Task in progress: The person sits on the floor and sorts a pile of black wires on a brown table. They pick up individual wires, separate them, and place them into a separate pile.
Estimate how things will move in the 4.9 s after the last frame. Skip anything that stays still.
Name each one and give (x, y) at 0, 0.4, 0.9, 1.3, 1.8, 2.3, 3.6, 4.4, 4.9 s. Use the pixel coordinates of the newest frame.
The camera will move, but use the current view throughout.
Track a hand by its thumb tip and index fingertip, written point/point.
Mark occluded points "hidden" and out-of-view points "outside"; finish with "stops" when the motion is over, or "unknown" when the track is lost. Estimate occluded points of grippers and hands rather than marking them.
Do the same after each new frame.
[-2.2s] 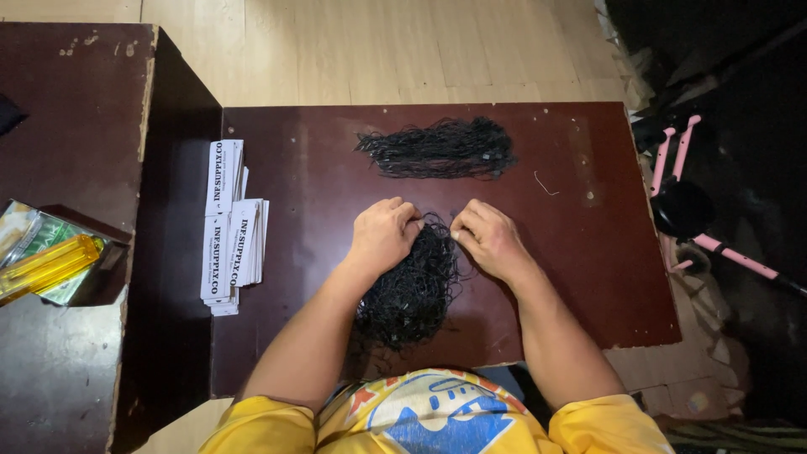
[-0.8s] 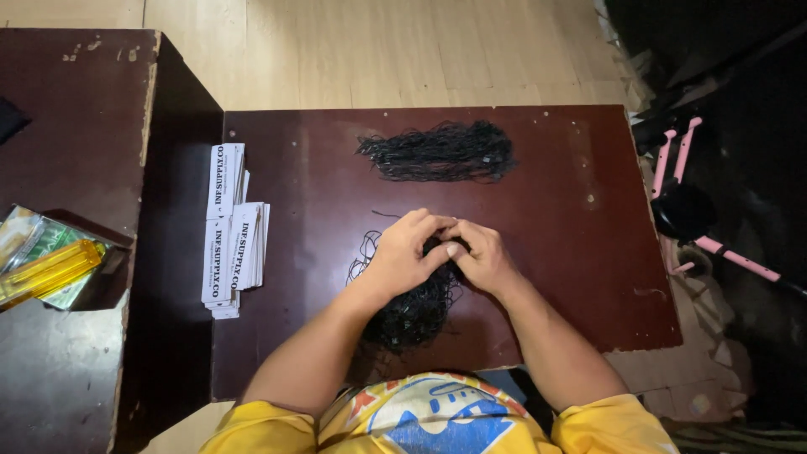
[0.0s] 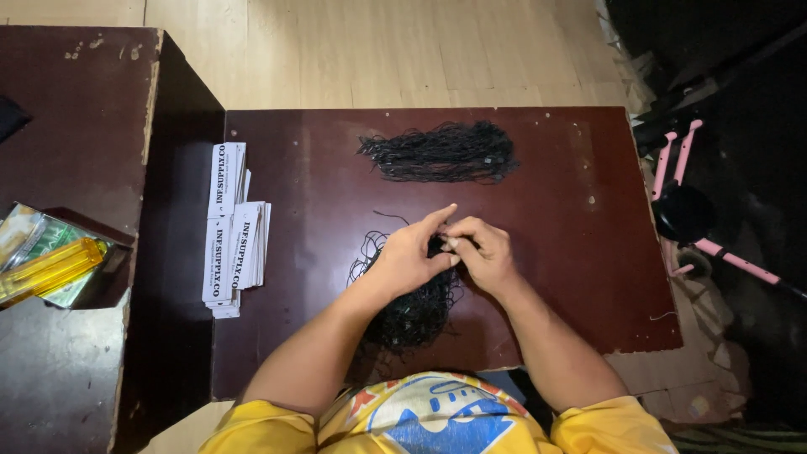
thin black wire: (446, 240) (448, 230) (446, 229) (457, 230) (458, 232) (464, 233) (448, 199) (445, 205) (442, 190)
left hand: (453, 265)/(452, 209) (441, 236)/(444, 237) (434, 226)/(436, 231) (444, 253)/(433, 256) (462, 262)/(455, 222) (455, 254)/(451, 256) (398, 197)/(397, 196) (380, 214)/(383, 210) (389, 214)/(384, 190)
right hand: (452, 237)/(446, 234) (458, 227)/(453, 224) (455, 233)/(451, 232) (473, 216)/(469, 209) (463, 221)/(461, 219) (481, 209)/(480, 209) (504, 195)/(504, 194) (514, 210)/(500, 209) (509, 210)/(498, 198)

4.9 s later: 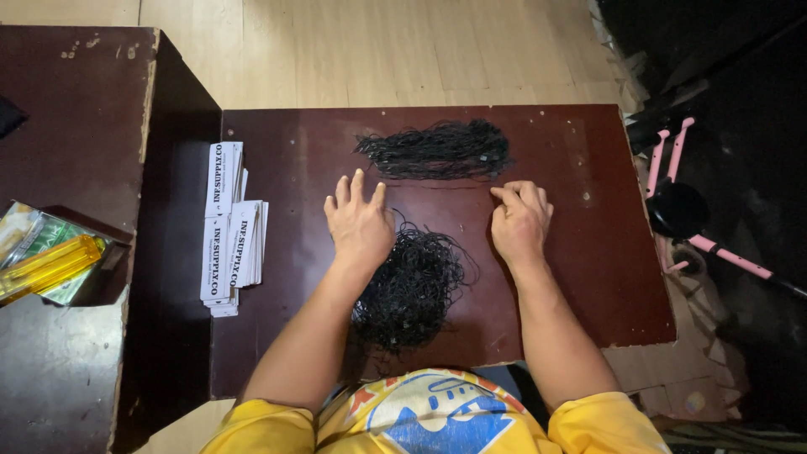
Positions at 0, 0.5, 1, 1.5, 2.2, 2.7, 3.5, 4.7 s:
left hand: (386, 212)/(380, 189) (403, 209)/(382, 181) (410, 209)/(383, 178) (411, 210)/(387, 176) (499, 230)/(491, 224) (502, 245)/(500, 242) (514, 254)/(507, 251) (419, 210)/(410, 211)
right hand: (505, 208)/(494, 195) (492, 204)/(496, 188) (486, 203)/(497, 183) (484, 203)/(498, 182) (488, 204)/(495, 178) (347, 257)/(331, 258) (320, 291)/(277, 303) (455, 219)/(445, 210)

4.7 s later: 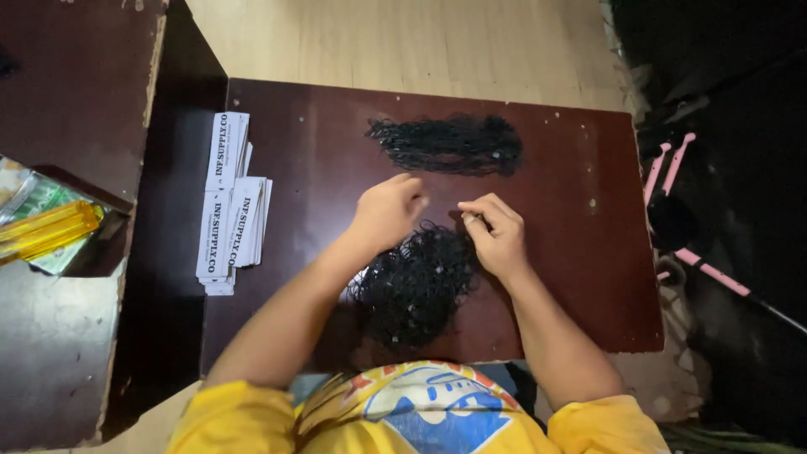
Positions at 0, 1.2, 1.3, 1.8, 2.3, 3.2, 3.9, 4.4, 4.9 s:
thin black wire: hidden hidden hidden (446, 231) (452, 231) (458, 226) (474, 208) (449, 196) (451, 198)
left hand: (428, 205)/(420, 205) (437, 227)/(440, 218) (443, 237)/(444, 222) (442, 239)/(438, 234) (448, 232)/(444, 223) (448, 229)/(448, 213) (426, 212)/(432, 215) (394, 192)/(390, 191) (386, 197)/(395, 188)
right hand: (467, 218)/(458, 209) (446, 238)/(446, 239) (455, 232)/(451, 230) (462, 227)/(453, 221) (458, 230)/(455, 228) (470, 223)/(468, 217) (522, 195)/(523, 192) (504, 201)/(505, 195) (520, 207)/(507, 196)

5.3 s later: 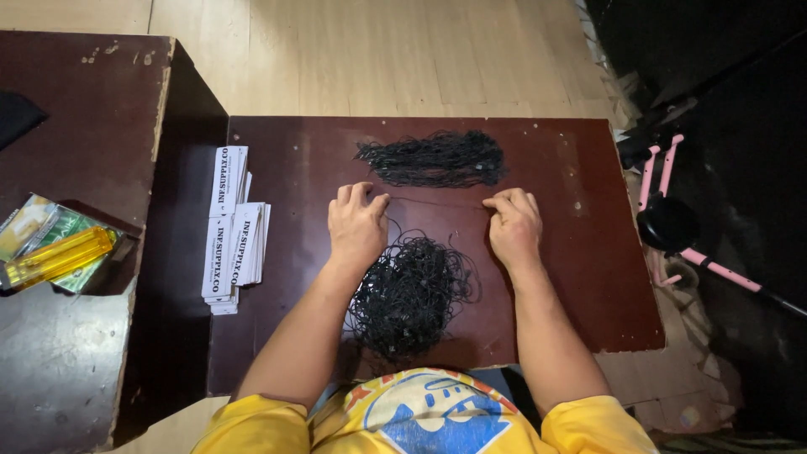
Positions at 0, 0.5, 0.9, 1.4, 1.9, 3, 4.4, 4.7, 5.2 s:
thin black wire: (436, 203) (438, 199) (440, 199) (435, 199) (436, 187) hidden hidden hidden hidden
thin black wire: hidden hidden hidden hidden hidden hidden (446, 234) (445, 238) (454, 213)
left hand: (381, 210)/(386, 202) (389, 211)/(384, 196) (392, 215)/(384, 194) (392, 215)/(385, 194) (393, 210)/(383, 182) (425, 245)/(419, 235) (414, 225)/(404, 221) (447, 266)/(449, 224) (422, 229)/(424, 234)
right hand: (500, 213)/(486, 206) (497, 210)/(492, 202) (494, 208)/(493, 203) (505, 212)/(494, 205) (492, 209)/(494, 189) (436, 243)/(432, 232) (455, 225)/(454, 234) (449, 231)/(450, 232) (505, 203)/(500, 193)

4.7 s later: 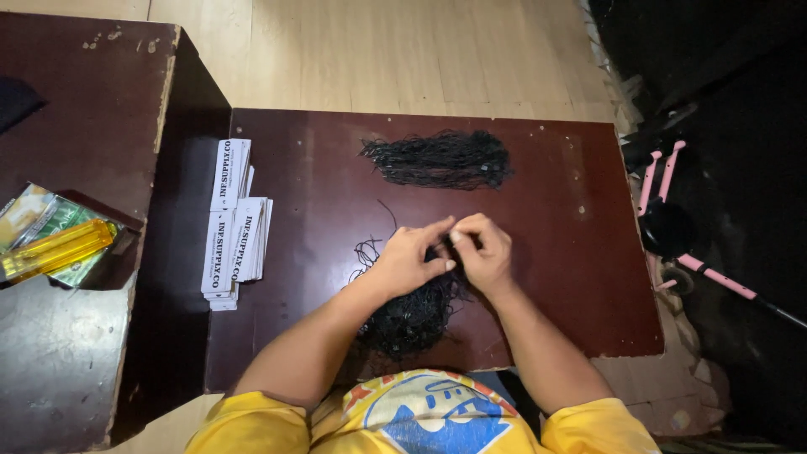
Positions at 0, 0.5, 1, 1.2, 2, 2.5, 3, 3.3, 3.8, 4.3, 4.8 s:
thin black wire: (450, 237) (460, 212) (441, 209) (441, 210) (442, 200) (444, 188) (441, 189) hidden hidden hidden hidden
left hand: (451, 265)/(454, 223) (427, 227)/(429, 233) (395, 208)/(388, 205) (379, 202)/(383, 199) (386, 212)/(388, 196) (406, 216)/(389, 184) (380, 206)/(389, 198) (418, 271)/(421, 261) (425, 262)/(424, 253) (425, 247)/(429, 245) (407, 242)/(417, 232)
right hand: (454, 230)/(456, 231) (510, 204)/(506, 194) (497, 208)/(495, 203) (515, 209)/(506, 200) (510, 212)/(498, 204) (494, 211)/(501, 191) (491, 209)/(491, 193) (482, 213)/(477, 203) (464, 226)/(458, 218) (436, 244)/(436, 244) (450, 234)/(453, 232)

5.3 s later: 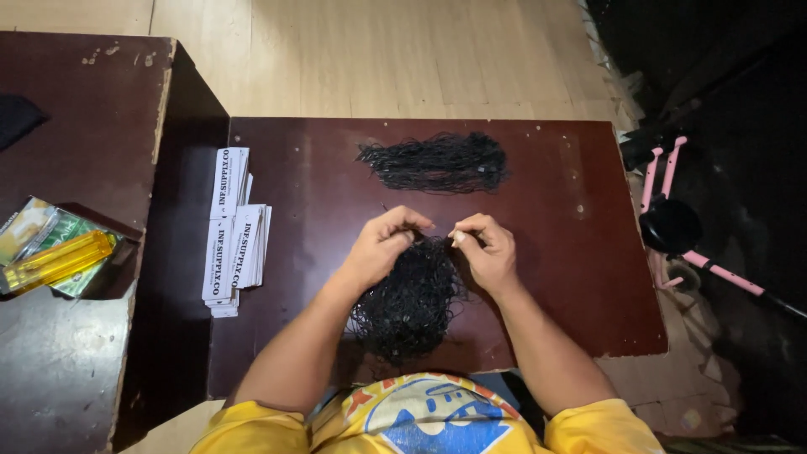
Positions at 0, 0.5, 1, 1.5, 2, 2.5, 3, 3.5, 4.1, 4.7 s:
thin black wire: (444, 238) (449, 236) (453, 241) (442, 204) (439, 206) (438, 201) (441, 195) stops
left hand: (415, 238)/(430, 223) (421, 242)/(431, 247) (443, 259)/(448, 253) (390, 206)/(385, 209) (366, 206)/(374, 198) (383, 217)/(387, 198) (390, 217)/(391, 198) (374, 209)/(382, 193) (414, 254)/(414, 251) (389, 234)/(399, 247)
right hand: (456, 232)/(456, 230) (465, 225)/(462, 224) (465, 226)/(463, 225) (499, 204)/(499, 199) (511, 210)/(503, 203) (504, 214)/(491, 207) (503, 213)/(494, 204) (482, 216)/(475, 202) (439, 253)/(435, 252) (453, 243)/(444, 239)

